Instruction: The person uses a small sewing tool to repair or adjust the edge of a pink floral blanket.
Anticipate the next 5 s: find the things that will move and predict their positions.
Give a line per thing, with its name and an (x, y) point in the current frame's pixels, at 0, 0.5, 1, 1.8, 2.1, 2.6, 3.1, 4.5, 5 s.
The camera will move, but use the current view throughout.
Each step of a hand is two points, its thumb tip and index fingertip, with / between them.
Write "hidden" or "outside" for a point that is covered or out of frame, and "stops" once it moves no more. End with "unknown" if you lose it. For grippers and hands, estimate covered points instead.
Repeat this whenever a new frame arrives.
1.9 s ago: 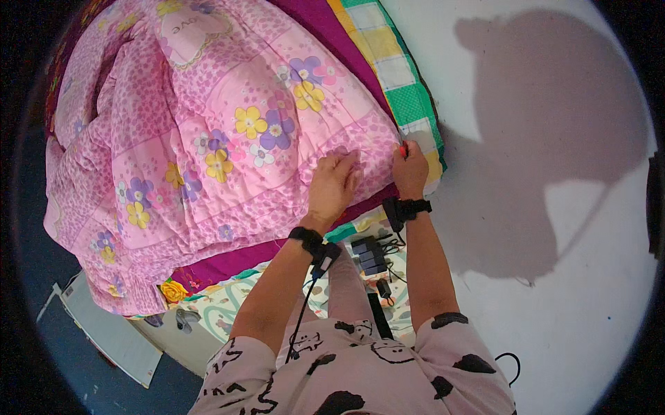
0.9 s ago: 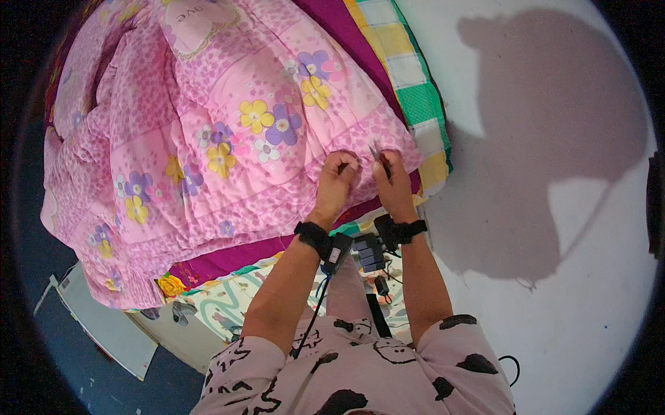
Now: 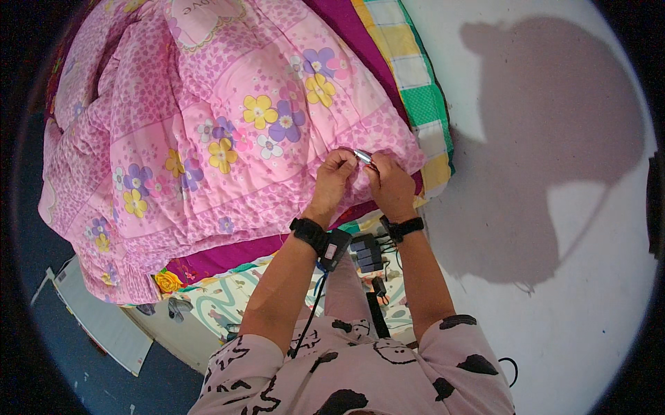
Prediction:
pink floral blanket: (213, 133) (165, 108) stops
red thread snips: (366, 160) (386, 168) (377, 188) (368, 192) (309, 234) (216, 280) (182, 257) hidden (216, 333)
loose piece of thread: hidden hidden hidden (188, 286) (197, 344) hidden hidden hidden hidden
left hand: (353, 158)/(355, 161) (319, 176)/(317, 168) (317, 202)/(309, 198) (186, 310)/(195, 308) (190, 354)/(194, 349) (201, 390)/(201, 386) (171, 379)/(170, 375) (131, 330)/(131, 327) (152, 306)/(154, 302)
right hand: (368, 168)/(374, 160) (372, 173)/(384, 167) (365, 193)/(374, 177) (363, 202)/(369, 189) (304, 241)/(306, 227) (220, 287)/(217, 277) (186, 262)/(187, 256) (164, 321)/(165, 318) (216, 336)/(218, 332)

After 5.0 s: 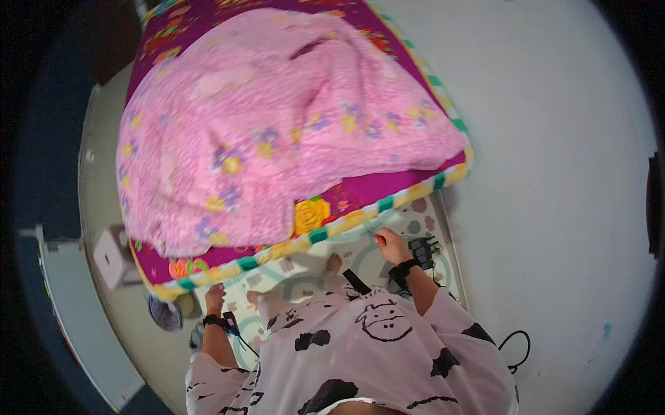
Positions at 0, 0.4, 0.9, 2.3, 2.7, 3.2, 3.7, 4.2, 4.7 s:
pink floral blanket: (265, 124) (265, 124) (265, 124) (381, 94) (378, 92) (378, 85) (344, 113) (352, 109) (350, 110)
red thread snips: (378, 238) (441, 230) (458, 192) (472, 135) (468, 129) (452, 142) (432, 158) (421, 140) (418, 135)
left hand: (222, 286)/(222, 284) (284, 209)/(283, 207) (341, 196)/(338, 195) (445, 129)/(444, 126) (444, 121)/(443, 119) (414, 108)/(418, 115) (393, 143)/(388, 151) (395, 140)/(399, 145) (398, 142)/(398, 147)
right hand: (378, 241)/(380, 236) (434, 225)/(436, 236) (453, 189)/(451, 194) (465, 130)/(460, 130) (459, 128)/(454, 128) (445, 133)/(442, 124) (425, 159)/(423, 152) (416, 141)/(410, 140) (411, 137)/(412, 142)

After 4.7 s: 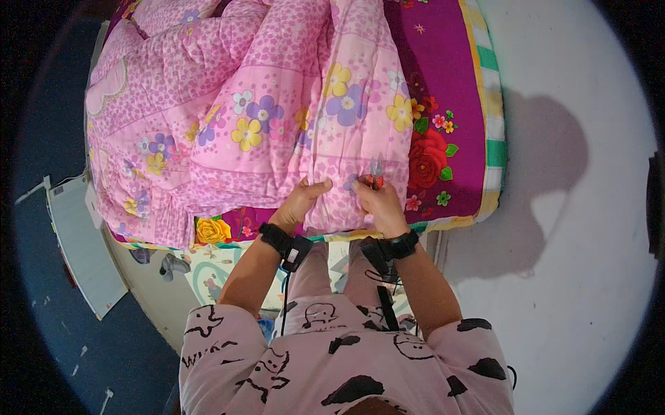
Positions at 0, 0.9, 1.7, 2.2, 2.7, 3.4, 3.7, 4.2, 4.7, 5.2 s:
pink floral blanket: (249, 114) (249, 110) (250, 110) (250, 109) (262, 105) (322, 98) (326, 97) (326, 92) stops
red thread snips: (376, 177) hidden (367, 152) (381, 150) (427, 160) (471, 171) (463, 128) (456, 128) (472, 115) (447, 103)
left hand: (331, 180)/(336, 183) (326, 183)/(329, 182) (326, 183)/(331, 184) (325, 184)/(331, 183) (359, 178)/(357, 170) (350, 211)/(362, 175) stops
right hand: (356, 181)/(357, 188) (397, 160)/(389, 162) (370, 161)/(379, 156) (383, 158)/(379, 152) (381, 221)/(400, 199) (469, 176)/(470, 174) (465, 134)/(468, 134) (462, 132)/(463, 132) (479, 117)/(476, 115) (449, 109)/(453, 110)

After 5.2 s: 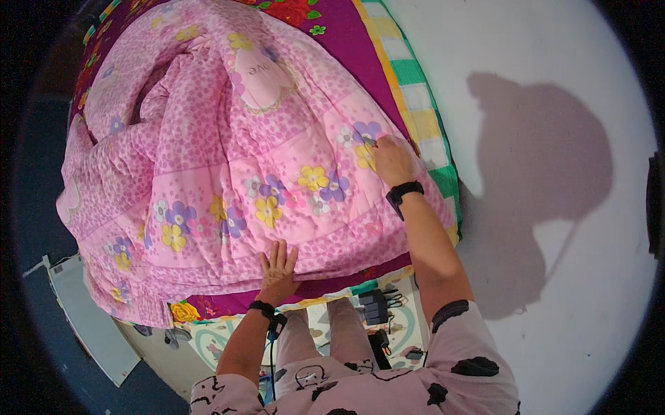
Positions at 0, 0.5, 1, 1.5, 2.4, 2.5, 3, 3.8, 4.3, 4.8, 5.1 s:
pink floral blanket: (239, 171) (239, 169) (244, 163) (220, 164) (182, 166) (171, 173) (139, 209) (188, 152) (188, 152) (188, 152) (147, 172)
red thread snips: (371, 143) (371, 142) (384, 126) (495, 143) (422, 218) (426, 206) (363, 192) (291, 250) (221, 260) (199, 313) (183, 308)
right hand: (375, 149)/(381, 148) (377, 148)/(378, 143) (388, 130)/(382, 130) (493, 151)/(484, 140) (408, 218)/(417, 215) (411, 205)/(422, 200) (348, 202)/(354, 192) (288, 268)/(293, 256) (217, 268)/(226, 263) (193, 314)/(201, 311) (181, 315)/(190, 312)

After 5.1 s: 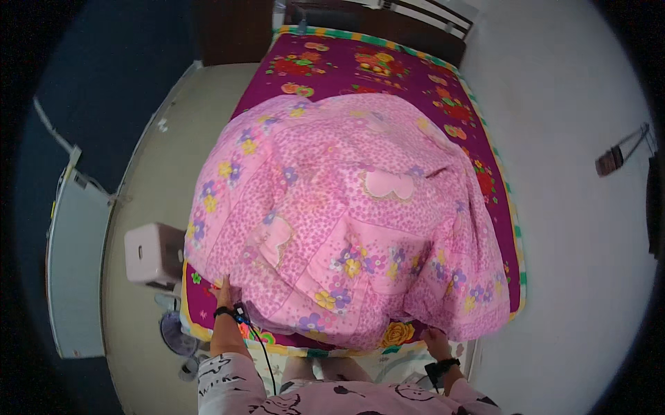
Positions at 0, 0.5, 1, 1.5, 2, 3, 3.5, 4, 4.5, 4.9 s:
pink floral blanket: (343, 218) (374, 227) (391, 194) (394, 220) (394, 220) (402, 233) (347, 238) (344, 226) (355, 241) (357, 290)
red thread snips: (427, 331) (414, 346) (400, 361) (404, 373) (465, 357) hidden hidden (457, 367) (492, 242) hidden
left hand: (226, 275)/(213, 287) (251, 245)/(249, 242) (247, 45)/(237, 33) (280, 243)/(277, 242) (367, 329)/(372, 314) (425, 290)/(428, 279) (303, 320)/(300, 308) (428, 326)/(421, 305) outside unknown
right hand: (423, 336)/(425, 336) (387, 345)/(389, 345) (394, 364)/(393, 366) (397, 374)/(395, 377) (461, 354)/(464, 357) (503, 317)/(502, 320) (454, 356)/(456, 349) (454, 374)/(454, 370) (490, 241)/(478, 244) (458, 225)/(436, 238)

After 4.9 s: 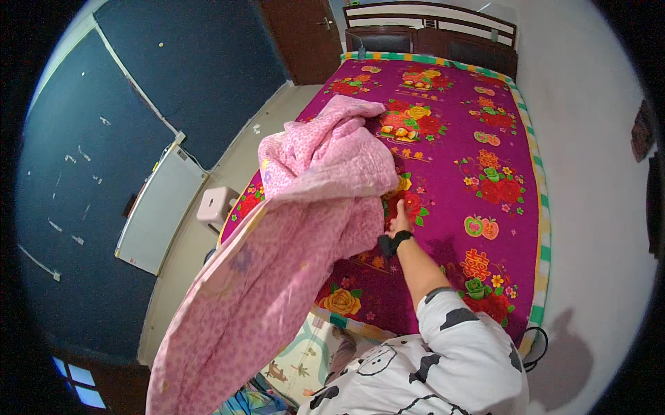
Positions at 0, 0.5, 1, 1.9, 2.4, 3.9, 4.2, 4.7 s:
pink floral blanket: (291, 228) (304, 224) (301, 222) (406, 231) (381, 221) (383, 200) (335, 198) (335, 195)
red thread snips: hidden hidden hidden (575, 286) (486, 307) (507, 302) (535, 302) (365, 298)
left hand: outside/(165, 410) (194, 384)/(175, 376) (198, 357)/(182, 347) (367, 294)/(375, 282) (283, 244)/(269, 246) (321, 237)/(322, 240) (190, 134)/(194, 133) (236, 286)/(235, 288)
right hand: (402, 200)/(393, 216) (365, 206)/(362, 222) (363, 177)/(363, 176) (563, 286)/(562, 282) (475, 307)/(480, 300) (494, 290)/(496, 286) (522, 286)/(520, 279) (354, 297)/(356, 303)

